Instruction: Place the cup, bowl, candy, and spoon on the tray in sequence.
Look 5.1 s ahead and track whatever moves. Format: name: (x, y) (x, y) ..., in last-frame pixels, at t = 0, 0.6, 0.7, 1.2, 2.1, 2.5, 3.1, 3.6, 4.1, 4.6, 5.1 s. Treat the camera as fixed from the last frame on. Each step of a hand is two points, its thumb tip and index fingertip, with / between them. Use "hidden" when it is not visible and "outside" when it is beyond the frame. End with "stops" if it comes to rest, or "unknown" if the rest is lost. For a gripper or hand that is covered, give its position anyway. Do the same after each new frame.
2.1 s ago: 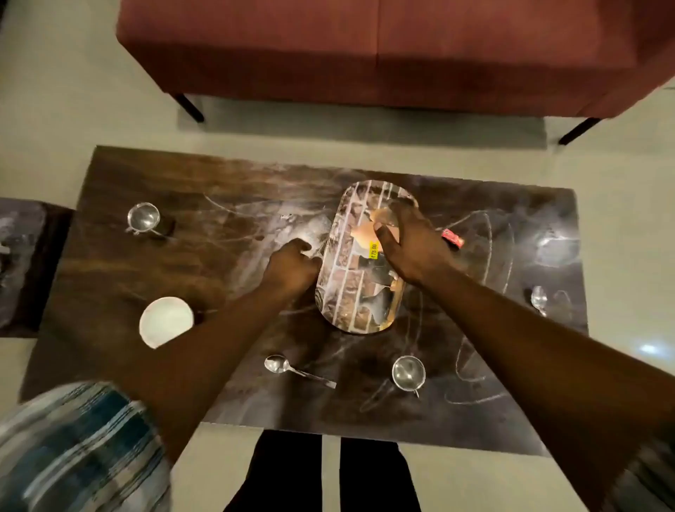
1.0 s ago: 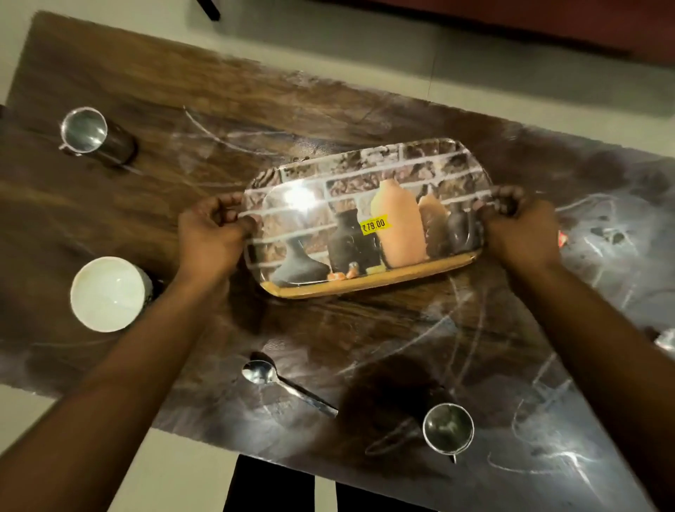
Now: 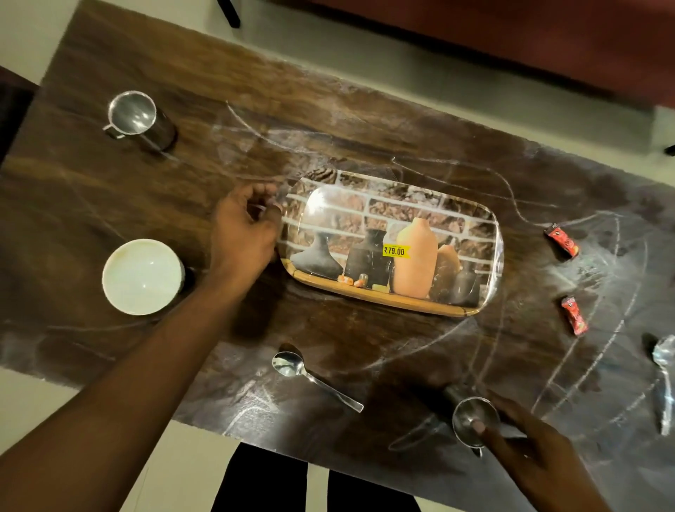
small steel cup: (475, 421) (396, 239) (366, 204) (333, 194) stops
small steel cup: (135, 115) (135, 115) (135, 115) (135, 115) (135, 115) (135, 115) (148, 116) (291, 85) (405, 186) (393, 200) (392, 200)
left hand: (276, 206)/(280, 192) (295, 162)/(303, 164) (306, 164)/(312, 165) (310, 211)/(317, 206) (238, 145)/(237, 146) (68, 76)/(72, 62) (121, 111)/(142, 115) (271, 101)/(276, 101) (384, 208)/(388, 194) (381, 217)/(384, 204) (374, 219)/(383, 212)
right hand: (473, 420)/(479, 392) (401, 241)/(387, 241) (375, 214)/(362, 216) (343, 197)/(338, 199) (324, 154)/(343, 142) (141, 124)/(174, 112) (158, 122)/(162, 100) (326, 89)/(318, 88) (426, 185)/(409, 188) (416, 197)/(403, 195) (416, 199)/(414, 194)

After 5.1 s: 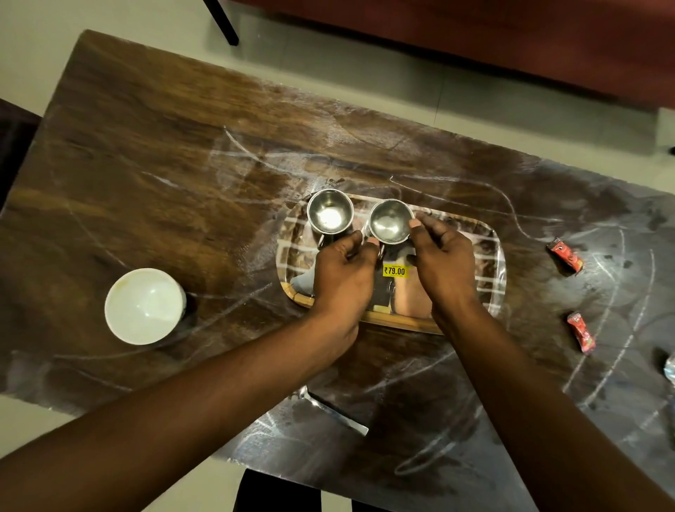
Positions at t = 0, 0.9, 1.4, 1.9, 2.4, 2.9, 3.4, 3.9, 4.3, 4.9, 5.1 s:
white bowl: (145, 306) (141, 306) (215, 291) (351, 281) stops
red wrapped candy: (581, 331) (581, 331) (581, 331) (581, 331) (581, 331) (581, 331) (581, 331) (581, 331) (577, 331) (485, 276) (450, 257)
left hand: (373, 243)/(382, 235) (110, 298)/(119, 293) (187, 275)/(193, 271) (320, 264)/(324, 257) (320, 268)/(325, 260) (296, 260)/(301, 257) (461, 48)/(484, 56) (600, 297)/(616, 299) (563, 287)/(567, 280) (454, 280)/(455, 264) (426, 272)/(437, 258)
right hand: (415, 221)/(413, 215) (163, 304)/(173, 277) (254, 281)/(253, 263) (386, 280)/(382, 271) (383, 283)/(379, 273) (383, 284)/(387, 270) (520, 286)/(514, 260) (611, 387)/(613, 358) (580, 339)/(584, 327) (482, 280)/(481, 285) (453, 261)/(449, 263)

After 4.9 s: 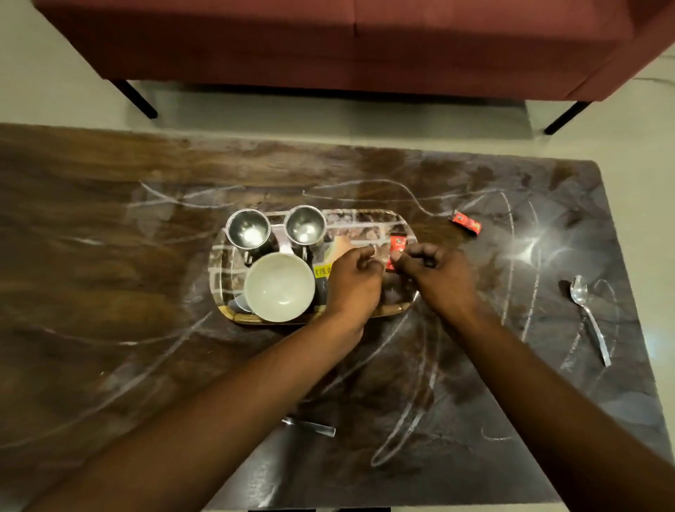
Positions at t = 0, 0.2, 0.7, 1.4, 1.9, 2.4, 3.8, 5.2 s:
red wrapped candy: (397, 251) (366, 245) (348, 235) stops
red wrapped candy: (466, 222) (466, 222) (466, 222) (459, 217) (455, 223) (398, 223) (378, 238) (378, 238)
steel spoon: (304, 425) (304, 425) (304, 425) (304, 425) (304, 425) (304, 425) (304, 425) (383, 304)
left hand: (371, 262)/(372, 249) (346, 261)/(356, 248) (350, 261)/(370, 250) (410, 234)/(409, 216) (451, 224)/(453, 215) (395, 242)/(415, 226) (289, 355)/(304, 356) (336, 327)/(341, 324)
right hand: (392, 254)/(393, 259) (367, 246)/(365, 249) (350, 237)/(356, 236) (466, 216)/(463, 209) (465, 228)/(463, 223) (405, 223)/(401, 225) (334, 377)/(342, 384) (418, 294)/(426, 284)

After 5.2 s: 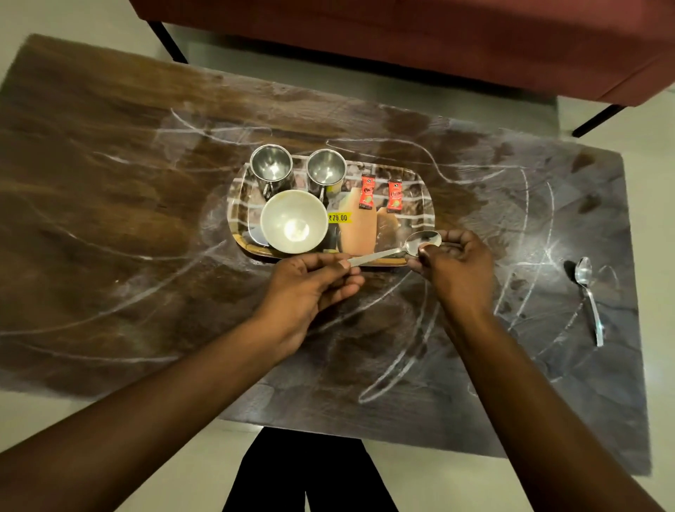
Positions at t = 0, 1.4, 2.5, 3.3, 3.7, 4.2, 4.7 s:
steel spoon: (392, 251) (372, 224) (389, 223) stops
steel spoon: (590, 298) (590, 298) (574, 277) (415, 236) (388, 254) (376, 260) (202, 162)
left hand: (346, 262)/(350, 260) (373, 224)/(382, 235) (522, 257)/(524, 261) (398, 226)/(406, 221) (377, 239)/(378, 238) (362, 238)/(360, 241) (216, 143)/(225, 146)
right hand: (427, 246)/(436, 237) (429, 218)/(432, 219) (577, 262)/(578, 256) (457, 230)/(463, 225) (431, 241)/(436, 243) (419, 246)/(424, 246) (438, 214)/(439, 210)

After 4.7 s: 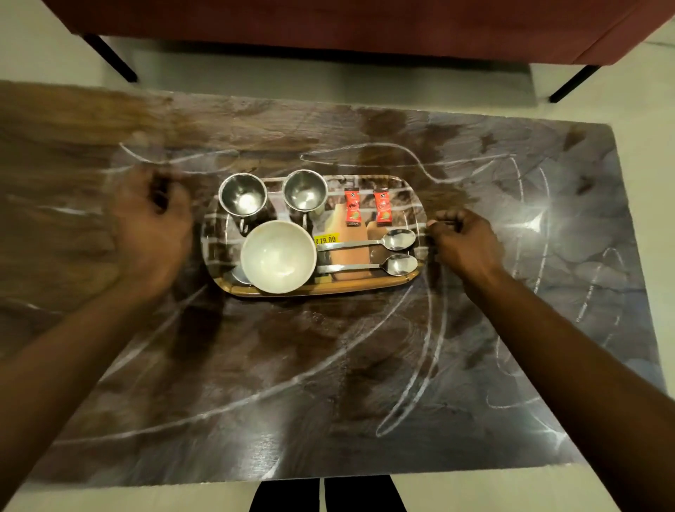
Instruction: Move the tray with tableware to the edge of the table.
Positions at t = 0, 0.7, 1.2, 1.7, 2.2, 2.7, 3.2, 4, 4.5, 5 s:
printed serving tray: (314, 235) (310, 231) (100, 63) outside outside outside outside stops
left hand: (177, 185)/(189, 185) (185, 241)/(192, 231) outside unknown
right hand: (432, 222)/(433, 217) (424, 218)/(417, 210) (416, 22)/(402, 0) outside outside outside (6, 153)/outside outside unknown

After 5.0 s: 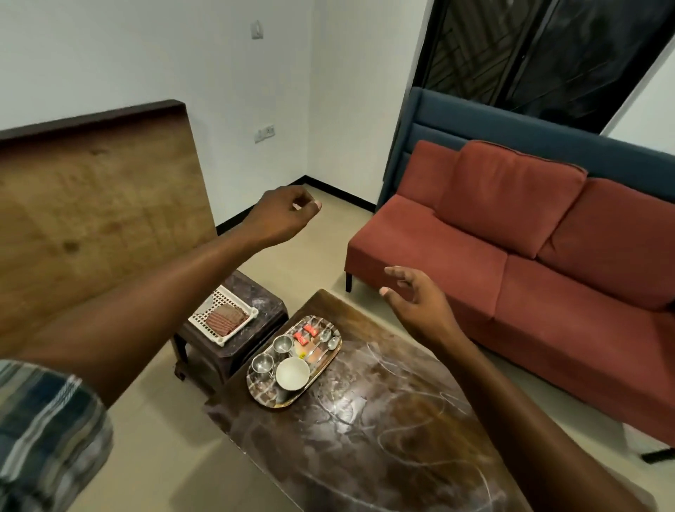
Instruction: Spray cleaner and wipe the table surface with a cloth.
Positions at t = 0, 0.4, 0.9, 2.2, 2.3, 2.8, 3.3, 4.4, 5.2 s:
white spray bottle with black nozzle: (198, 295) (198, 295) (198, 295) (212, 268) (220, 247) (272, 138) (421, 333) (602, 496) outside
red checked cloth: (225, 319) (225, 319) (225, 319) (225, 283) (227, 268) (279, 228) outside outside outside
left hand: (319, 200)/(315, 208) (178, 230)/(175, 241) (112, 263)/(112, 258) (225, 248)/(224, 249) (235, 225)/(234, 226) (306, 81)/(295, 105) (500, 286)/(460, 297) outside/(652, 480) outside
right hand: (383, 288)/(386, 268) (286, 295)/(291, 280) (202, 306)/(215, 296) (215, 278)/(230, 296) (219, 265)/(233, 281) (272, 231)/(293, 234) outside outside outside

